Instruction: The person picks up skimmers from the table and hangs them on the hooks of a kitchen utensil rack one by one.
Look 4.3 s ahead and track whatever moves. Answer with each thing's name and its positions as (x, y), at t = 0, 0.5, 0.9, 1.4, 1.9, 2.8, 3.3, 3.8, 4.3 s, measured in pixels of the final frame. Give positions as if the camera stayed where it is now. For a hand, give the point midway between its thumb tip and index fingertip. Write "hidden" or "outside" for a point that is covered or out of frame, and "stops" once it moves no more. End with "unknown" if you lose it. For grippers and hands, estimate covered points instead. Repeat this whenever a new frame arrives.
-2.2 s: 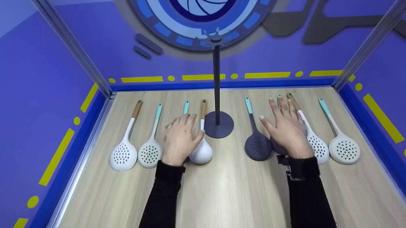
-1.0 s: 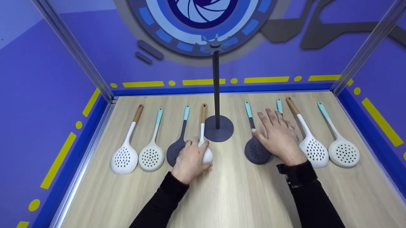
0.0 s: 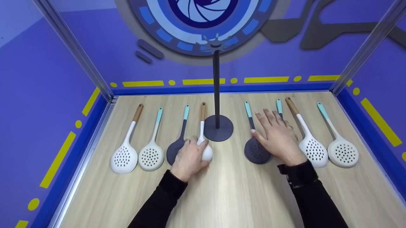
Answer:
white ladle with wooden handle: (202, 136) (203, 135) (203, 136) (203, 136) (203, 136) (200, 129) (200, 122) (200, 114) (197, 106)
left hand: (210, 153) (212, 145) (207, 138) (206, 137) (206, 138) (203, 130) (202, 122) (202, 116) (199, 109)

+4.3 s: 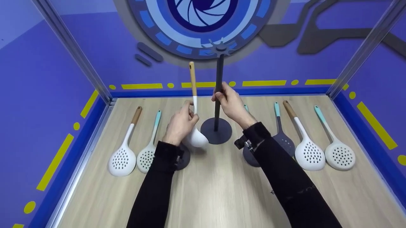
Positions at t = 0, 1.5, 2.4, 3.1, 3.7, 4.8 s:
white ladle with wooden handle: (195, 108) (192, 89) (195, 82) (199, 78) (202, 77) (205, 81)
left hand: (198, 111) (193, 95) (196, 89) (201, 85) (203, 84) (206, 89)

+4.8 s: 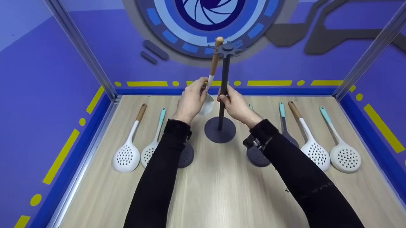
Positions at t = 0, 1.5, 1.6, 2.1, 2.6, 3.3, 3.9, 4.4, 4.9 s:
left hand: (211, 88) (213, 94) (213, 95) (211, 97) (206, 102) (200, 111) (197, 119) (193, 128) (188, 132)

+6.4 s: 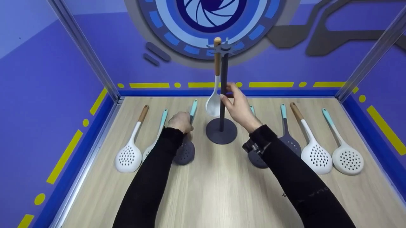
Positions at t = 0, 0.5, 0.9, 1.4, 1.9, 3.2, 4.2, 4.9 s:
dark gray skimmer with teal handle: (188, 133) (190, 128) (189, 123) (189, 116) (189, 110) (191, 96) (194, 86) (196, 82)
left hand: (192, 130) (194, 123) (193, 120) (192, 114) (193, 109) (194, 98) (197, 88) (199, 85)
right hand: (223, 93) (223, 93) (223, 93) (223, 93) (223, 93) (222, 99) (222, 108) (222, 111)

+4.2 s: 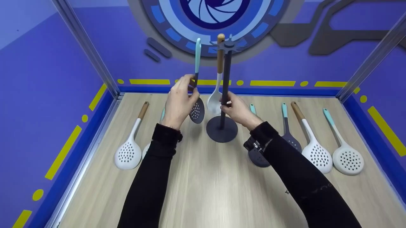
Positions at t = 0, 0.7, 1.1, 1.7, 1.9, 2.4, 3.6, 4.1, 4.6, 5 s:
dark gray skimmer with teal handle: (195, 83) (197, 79) (199, 79) (202, 82) (202, 82) (205, 83) stops
left hand: (199, 85) (201, 82) (201, 82) (205, 85) (205, 85) (207, 86) (208, 89) (207, 94) (201, 98) (194, 104)

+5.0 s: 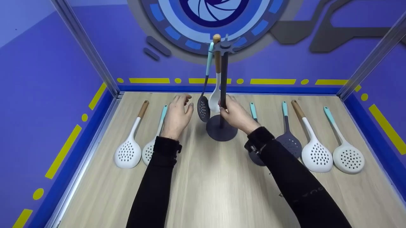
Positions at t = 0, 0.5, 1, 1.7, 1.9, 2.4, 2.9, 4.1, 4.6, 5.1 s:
cream skimmer with teal handle: (157, 136) (157, 136) (157, 136) (159, 134) (159, 134) (161, 131) (164, 124) (169, 110) (171, 103) (173, 98)
left hand: (194, 103) (182, 113) (173, 123) (166, 130) (165, 131) (166, 126) (168, 117) (173, 102) (174, 98) (176, 96)

